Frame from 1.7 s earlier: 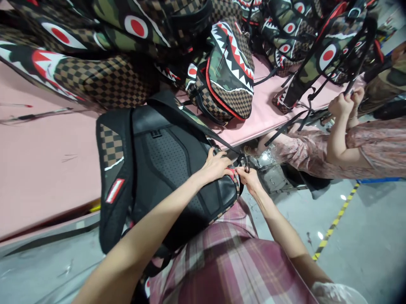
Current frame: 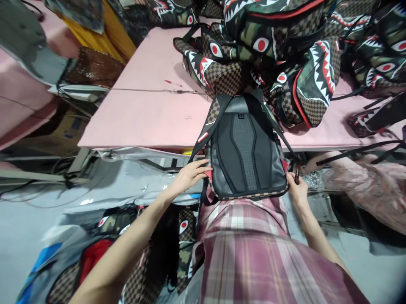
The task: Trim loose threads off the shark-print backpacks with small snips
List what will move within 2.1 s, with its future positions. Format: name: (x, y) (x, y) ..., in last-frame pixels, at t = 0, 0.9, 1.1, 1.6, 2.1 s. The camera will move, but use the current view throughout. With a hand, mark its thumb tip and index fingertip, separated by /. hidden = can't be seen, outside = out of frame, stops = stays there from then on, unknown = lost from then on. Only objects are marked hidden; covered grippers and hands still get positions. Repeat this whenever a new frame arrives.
small black thread snips: (297, 176) (300, 195) (295, 194) (289, 196) (292, 194)
left hand: (204, 173)/(211, 168) (265, 184)/(263, 178) stops
right hand: (287, 175)/(286, 173) (299, 197)/(298, 193) (296, 197)/(294, 194) (289, 198)/(289, 198) (295, 197)/(293, 196)

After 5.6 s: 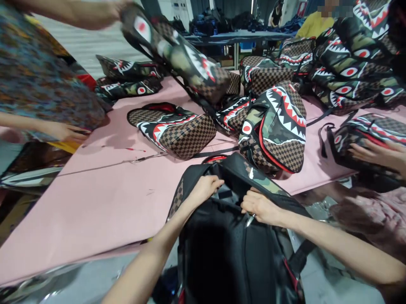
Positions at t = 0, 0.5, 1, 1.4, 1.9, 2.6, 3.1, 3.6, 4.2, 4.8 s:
shark-print checkered backpack: (232, 236) (238, 250) (239, 243) (237, 243) (235, 247) (239, 259) (270, 302) outside (269, 299) (264, 293)
small black thread snips: (250, 220) (261, 230) (256, 221) hidden hidden hidden (310, 268) (302, 284) (305, 259) (288, 239)
left hand: (223, 182)/(219, 192) (229, 210)/(229, 213) (234, 197)/(233, 202) (222, 197)/(224, 199) (221, 196)/(223, 200) (221, 212)/(218, 212) outside outside outside (278, 262)/(277, 250)
right hand: (242, 208)/(244, 212) (262, 221)/(248, 218) (256, 210)/(248, 213) (239, 194)/(239, 185) (231, 191)/(232, 194) (243, 201)/(240, 197) (307, 286)/(300, 271) outside/(297, 286) (303, 270)/(297, 254) (285, 245)/(284, 241)

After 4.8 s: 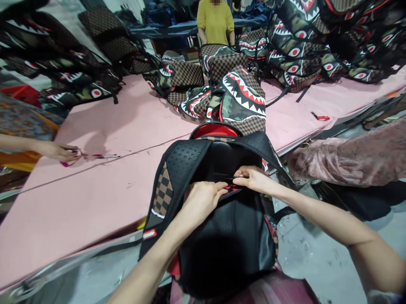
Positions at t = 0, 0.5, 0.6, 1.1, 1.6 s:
shark-print checkered backpack: (219, 211) (220, 213) (221, 213) (215, 215) (203, 204)
small black thread snips: (237, 177) hidden hidden hidden (220, 184)
left hand: (226, 190)/(229, 186) (217, 181)/(216, 184) (215, 181)/(214, 183) (205, 184)/(202, 187) (190, 197)/(192, 201)
right hand: (233, 180)/(235, 180) (230, 183)/(233, 182) (229, 186)/(232, 184) (214, 192)/(218, 190) (218, 189)/(218, 180)

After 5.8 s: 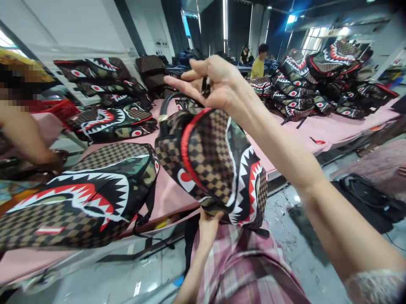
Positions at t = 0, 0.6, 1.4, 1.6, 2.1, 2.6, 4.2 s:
shark-print checkered backpack: (213, 165) (202, 175) (210, 208) (213, 205) (215, 196) (218, 197) (210, 207)
small black thread snips: (206, 86) (226, 142) (247, 199) (247, 193) (251, 199) (250, 162) (240, 160)
left hand: (221, 211)/(212, 202) (198, 212)/(201, 210) (172, 236)/(176, 238) (171, 231)/(172, 232) (239, 193)/(234, 183) (235, 190)/(231, 178) (234, 199)/(234, 186)
right hand: (210, 42)/(182, 63) (243, 151)/(241, 151) (253, 207)/(245, 195) (249, 197)/(241, 192) (252, 205)/(245, 207) (250, 165)/(249, 163) (226, 180)/(225, 184)

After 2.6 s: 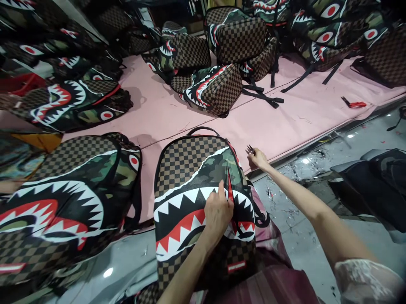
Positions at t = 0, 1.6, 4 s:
shark-print checkered backpack: (203, 211) (194, 224) (207, 226)
small black thread snips: (251, 150) (231, 159) (245, 146)
left hand: (227, 198)/(221, 181) (222, 217)/(223, 199) (209, 203)/(213, 203)
right hand: (250, 154)/(250, 150) (213, 187)/(213, 191) (245, 149)/(248, 143)

